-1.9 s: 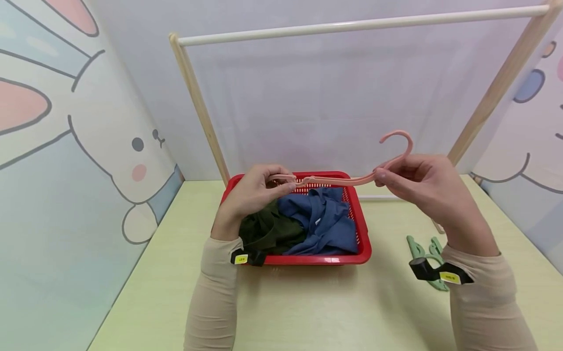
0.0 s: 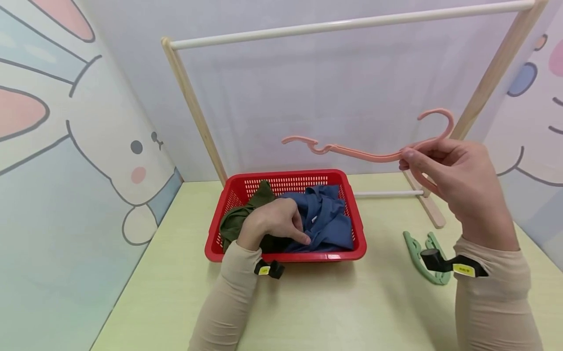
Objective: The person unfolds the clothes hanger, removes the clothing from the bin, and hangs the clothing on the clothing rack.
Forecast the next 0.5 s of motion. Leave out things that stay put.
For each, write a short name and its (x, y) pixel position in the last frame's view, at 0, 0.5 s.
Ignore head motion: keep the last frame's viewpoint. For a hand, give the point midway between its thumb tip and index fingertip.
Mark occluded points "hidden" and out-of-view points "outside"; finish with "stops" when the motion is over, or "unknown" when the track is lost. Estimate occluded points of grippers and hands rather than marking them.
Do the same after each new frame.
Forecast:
left hand: (306, 244) (293, 213)

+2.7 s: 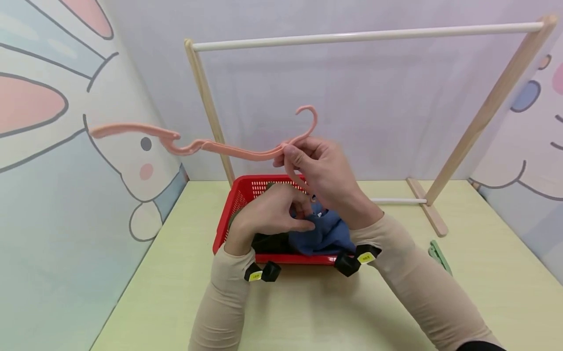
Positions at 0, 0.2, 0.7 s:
pink clothes hanger: (286, 148) (285, 160) (303, 155)
left hand: (313, 226) (309, 224) (296, 221)
right hand: (282, 154) (281, 162) (300, 157)

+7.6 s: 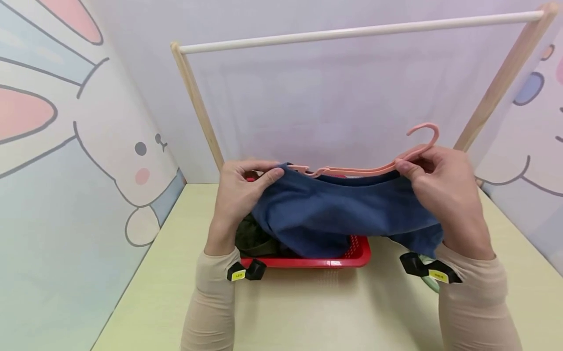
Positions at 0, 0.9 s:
left hand: (281, 168) (297, 173)

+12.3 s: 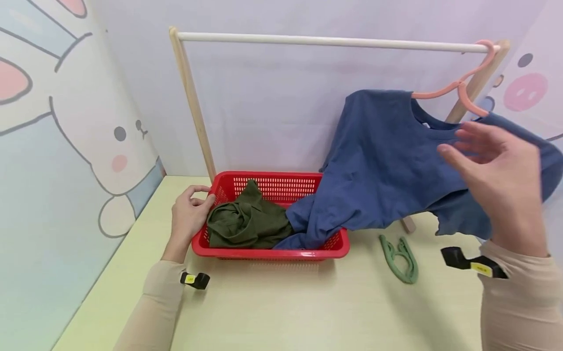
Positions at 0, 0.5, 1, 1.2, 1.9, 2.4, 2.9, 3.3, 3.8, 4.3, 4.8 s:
right hand: (458, 135) (379, 171) (355, 189) (348, 195) (345, 207) (352, 199) (386, 178) (402, 173) (402, 174) (400, 170) (401, 165)

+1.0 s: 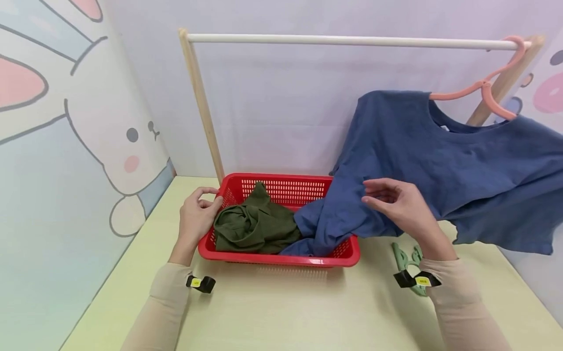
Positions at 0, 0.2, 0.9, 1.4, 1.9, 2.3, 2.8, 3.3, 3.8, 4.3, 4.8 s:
right hand: (366, 193) (359, 200) (355, 212) (363, 204) (399, 183) (417, 178) (417, 178) (414, 175) (416, 170) (412, 168) (397, 172)

